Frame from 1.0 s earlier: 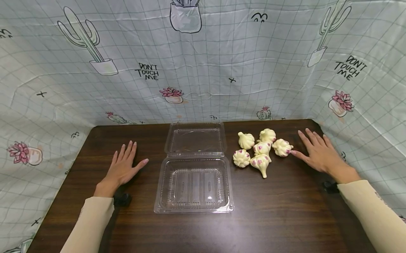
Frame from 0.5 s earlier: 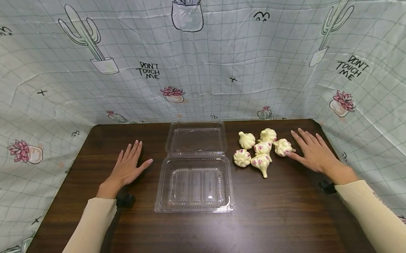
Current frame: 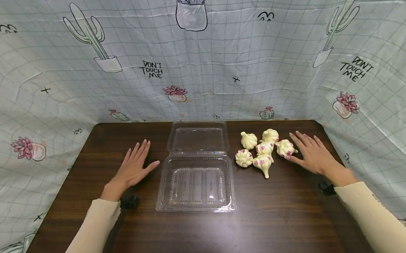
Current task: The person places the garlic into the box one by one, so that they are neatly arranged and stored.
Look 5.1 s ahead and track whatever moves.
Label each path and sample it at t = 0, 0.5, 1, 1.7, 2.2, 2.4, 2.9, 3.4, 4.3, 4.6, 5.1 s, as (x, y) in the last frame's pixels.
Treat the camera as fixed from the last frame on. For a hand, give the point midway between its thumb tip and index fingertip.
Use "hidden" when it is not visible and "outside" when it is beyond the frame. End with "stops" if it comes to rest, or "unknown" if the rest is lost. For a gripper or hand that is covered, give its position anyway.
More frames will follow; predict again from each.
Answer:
white garlic bulb with purple marks: (285, 148) (285, 148) (285, 148) (284, 150) (286, 150) (287, 149) (289, 146) (282, 144) (265, 146) (257, 146) (242, 151)
left hand: (157, 151) (163, 154) (167, 160) (170, 162) (169, 164) (170, 164) stops
right hand: (288, 145) (286, 147) (285, 148) (285, 149) (286, 151) (287, 149) (286, 148) (277, 145) (263, 145) (257, 147) (244, 151)

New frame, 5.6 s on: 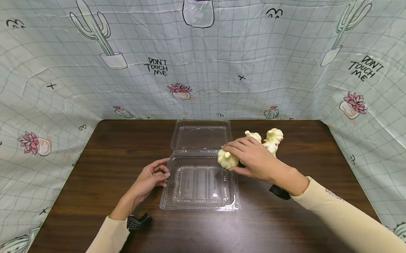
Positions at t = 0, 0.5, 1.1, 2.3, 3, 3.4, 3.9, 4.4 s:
white garlic bulb with purple marks: (227, 158) (211, 167) (196, 171) (187, 174) (183, 173) (181, 169) (181, 169) (183, 176)
right hand: (228, 158) (211, 166) (196, 170) (188, 173) (187, 172) (185, 169) (185, 168) (187, 173)

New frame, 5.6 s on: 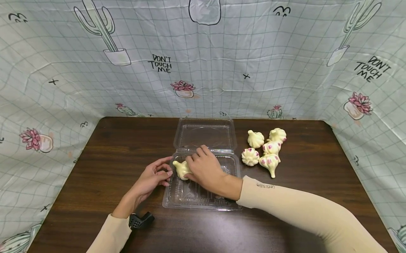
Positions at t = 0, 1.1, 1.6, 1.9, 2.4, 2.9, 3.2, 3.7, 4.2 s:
right hand: (190, 168) (239, 149) (256, 151) (252, 153) (249, 156) stops

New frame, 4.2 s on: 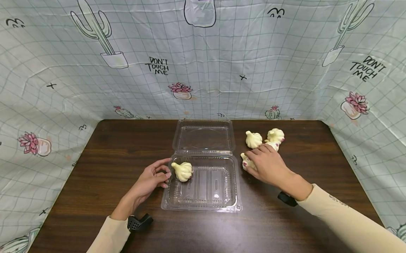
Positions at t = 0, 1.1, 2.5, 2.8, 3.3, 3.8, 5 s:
white garlic bulb with purple marks: (247, 162) (249, 161) (230, 158) (217, 164) (199, 176) (185, 185) (178, 191)
right hand: (247, 159) (249, 161) (229, 159) (217, 166) (200, 176) (188, 186) (181, 193)

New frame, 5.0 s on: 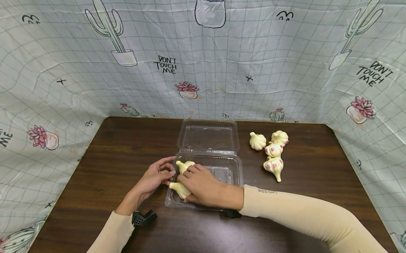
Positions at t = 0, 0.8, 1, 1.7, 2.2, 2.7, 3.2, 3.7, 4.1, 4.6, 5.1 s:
right hand: (185, 191) (183, 190) (184, 191) (188, 189) (187, 189) (195, 179) (229, 161) (265, 157) (273, 161) (278, 163) (275, 166)

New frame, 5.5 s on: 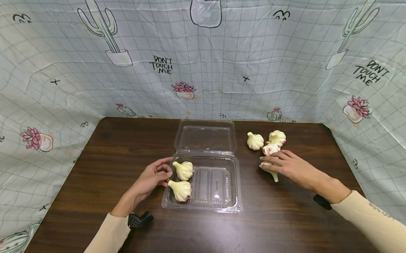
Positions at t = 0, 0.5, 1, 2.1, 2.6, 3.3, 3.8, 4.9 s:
white garlic bulb with purple marks: (270, 169) (272, 173) (272, 173) (263, 159) (244, 160) (222, 163) (211, 168) (200, 172)
right hand: (270, 167) (268, 169) (271, 170) (262, 157) (245, 157) (223, 162) (212, 166) (203, 169)

